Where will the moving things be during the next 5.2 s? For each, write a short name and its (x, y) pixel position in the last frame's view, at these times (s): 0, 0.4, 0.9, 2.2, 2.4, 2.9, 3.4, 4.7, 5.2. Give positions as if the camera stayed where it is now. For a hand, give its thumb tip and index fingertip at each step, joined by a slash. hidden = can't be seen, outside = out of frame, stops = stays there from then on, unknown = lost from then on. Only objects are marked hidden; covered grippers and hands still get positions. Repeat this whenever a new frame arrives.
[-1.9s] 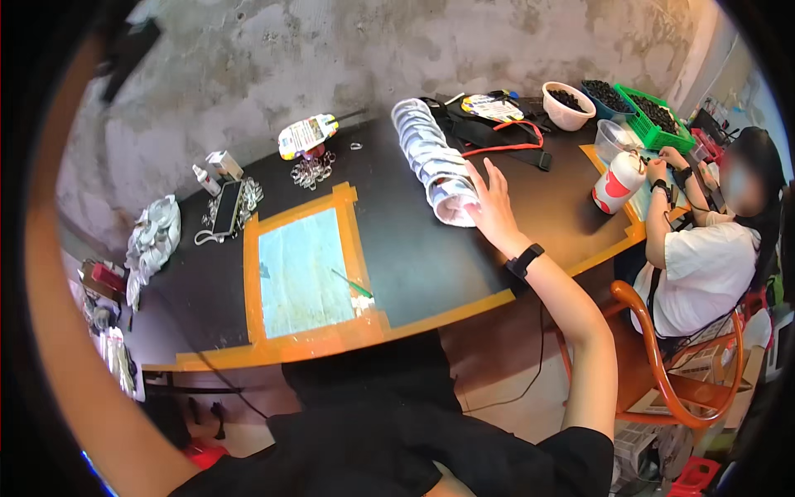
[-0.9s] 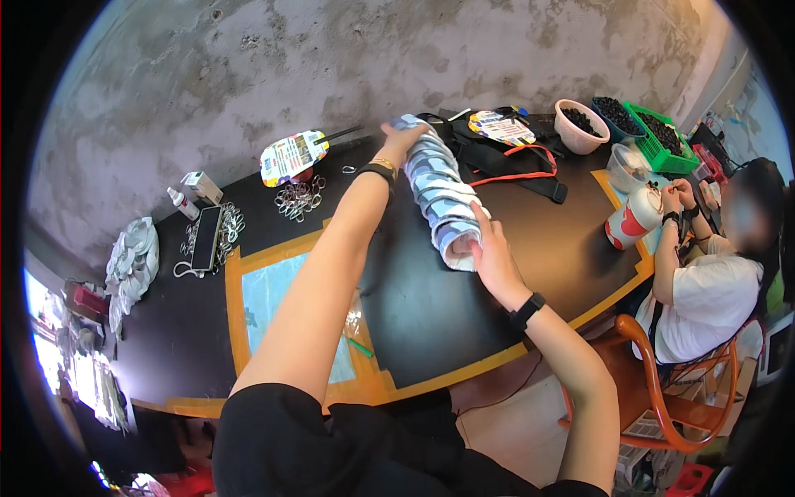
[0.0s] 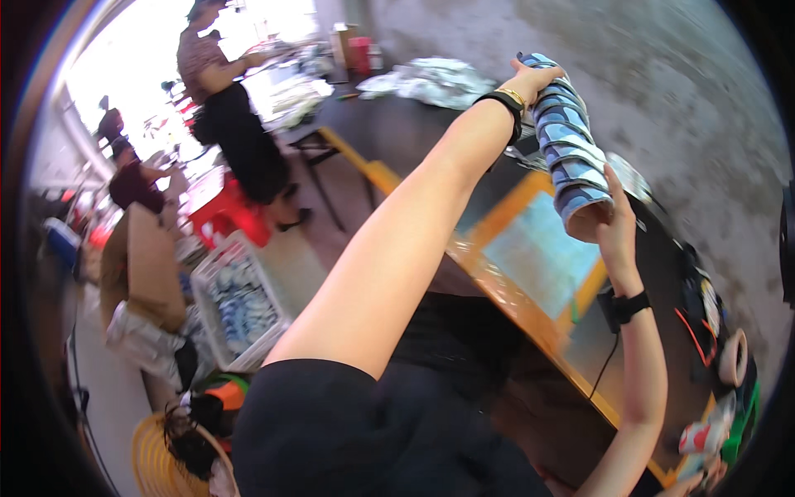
stack of blue and white baby shoes: (568, 147) (350, 150) (290, 236) (256, 314) (259, 299) (227, 292) (250, 291) hidden hidden
left hand: (566, 81)/(510, 70) (324, 97)/(323, 108) (248, 227)/(250, 251) (234, 334)/(253, 363) (237, 316)/(254, 343) (206, 273)/(200, 288) (268, 301)/(259, 308) (476, 235)/(489, 236) (505, 226)/(515, 199)
right hand: (606, 225)/(605, 169) (384, 175)/(364, 142) (308, 223)/(283, 213) (264, 272)/(249, 283) (263, 262)/(250, 271) (263, 302)/(243, 286) (268, 308)/(268, 305) (523, 383)/(527, 370) (578, 320)/(588, 302)

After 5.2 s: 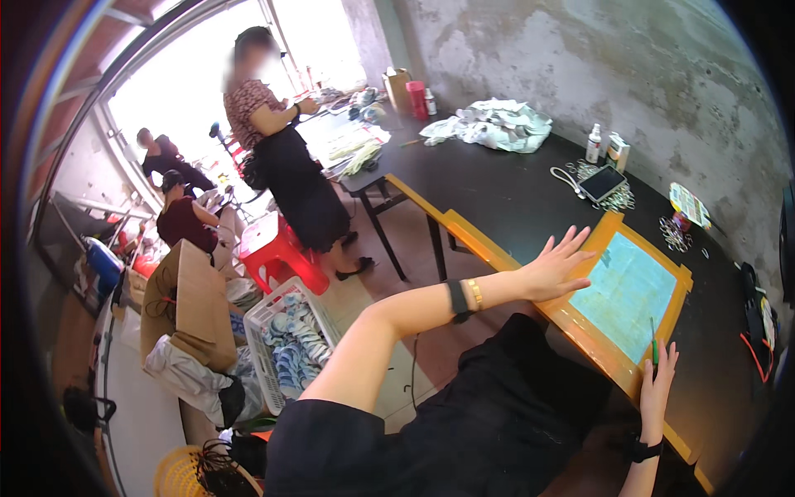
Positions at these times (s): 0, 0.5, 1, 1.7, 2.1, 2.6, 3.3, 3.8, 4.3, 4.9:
left hand: (583, 282)/(590, 253) (565, 262)/(563, 231) (576, 245)/(570, 217) (541, 256)/(535, 231) (614, 322)/(621, 297) (612, 319)/(611, 297) stops
right hand: (648, 367)/(657, 347) (635, 369)/(647, 351) (637, 368)/(646, 350) (644, 368)/(656, 350) (649, 364)/(658, 352) (649, 365)/(654, 355) (644, 362)/(651, 365) stops

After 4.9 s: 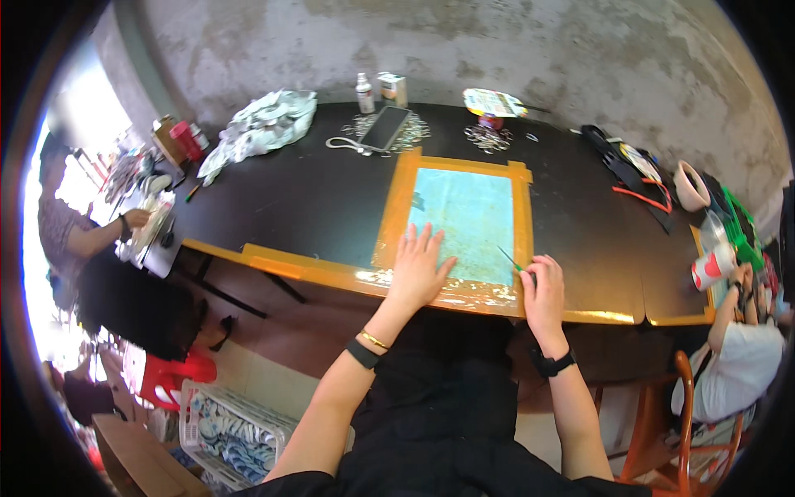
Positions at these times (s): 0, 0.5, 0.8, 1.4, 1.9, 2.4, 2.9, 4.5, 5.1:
left hand: (453, 259)/(440, 233) (453, 259)/(441, 233) (453, 258)/(441, 234) (430, 279)/(437, 268) (450, 334)/(451, 306) (450, 343)/(457, 327) (492, 361)/(491, 355) (466, 253)/(460, 241) (467, 254)/(460, 241)

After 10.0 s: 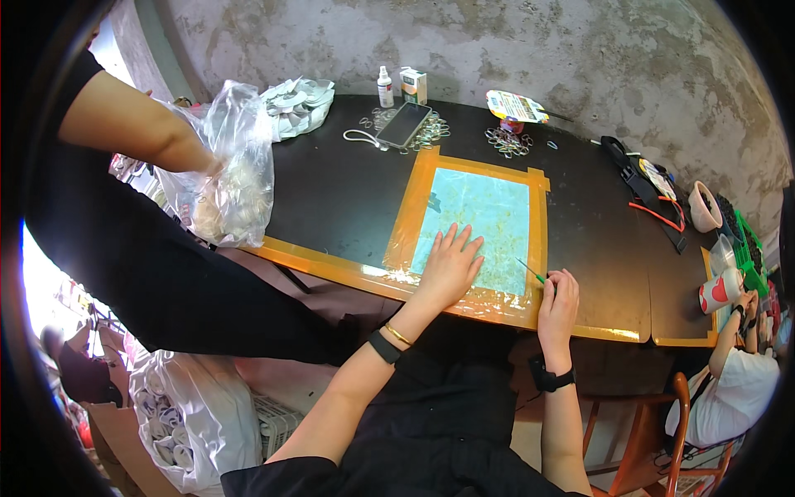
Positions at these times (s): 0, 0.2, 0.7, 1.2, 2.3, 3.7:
green-handled awl: (539, 277) (538, 276) (539, 276) (542, 277) (436, 208) (410, 202)
bunch of white shoelaces: hidden hidden hidden (503, 206) (500, 215) (523, 234)
right hand: (550, 283)/(551, 282) (550, 283)/(551, 282) (550, 282)/(551, 281) (548, 282)/(550, 281) (504, 213)/(512, 189) (563, 202)/(563, 215)

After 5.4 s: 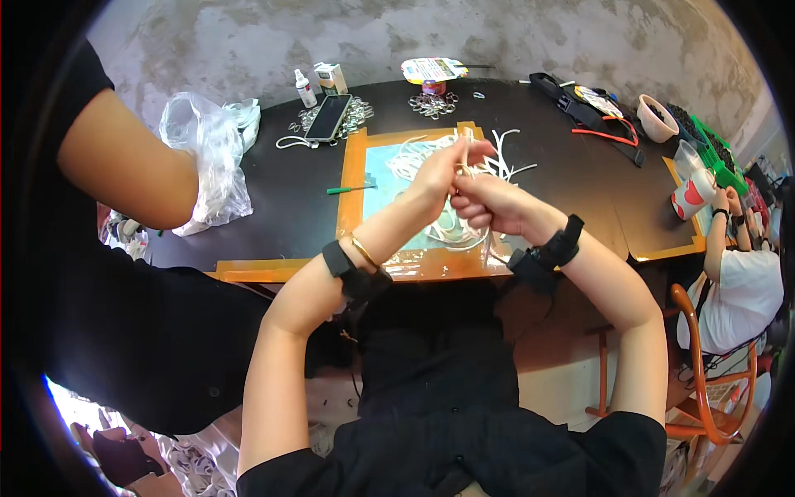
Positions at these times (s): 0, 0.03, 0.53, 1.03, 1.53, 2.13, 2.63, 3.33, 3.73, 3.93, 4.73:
bunch of white shoelaces: (467, 193) (468, 192) (457, 181) (450, 177) (456, 174) (516, 136) (493, 170) (475, 174) (503, 155) (549, 160) (543, 192)
single white shoelace: hidden hidden hidden hidden hidden hidden hidden hidden hidden (468, 248) (512, 272)
left hand: (452, 128)/(474, 135) (446, 127)/(466, 134) (428, 164)/(426, 168) (425, 173)/(432, 178) (434, 173)/(438, 172) (457, 167)/(457, 160) (456, 94)/(467, 108) (458, 101)/(471, 113) (491, 141)/(499, 155) (465, 150)/(448, 149) (502, 266)/(511, 263)
right hand: (450, 171)/(453, 189) (455, 167)/(458, 185) (466, 150)/(467, 157) (439, 182)/(451, 144) (459, 160)/(463, 140) (510, 97)/(504, 98) (478, 127)/(461, 127) (457, 145)/(449, 149) (498, 99)/(496, 108) (532, 115)/(542, 124) (527, 150)/(537, 158)

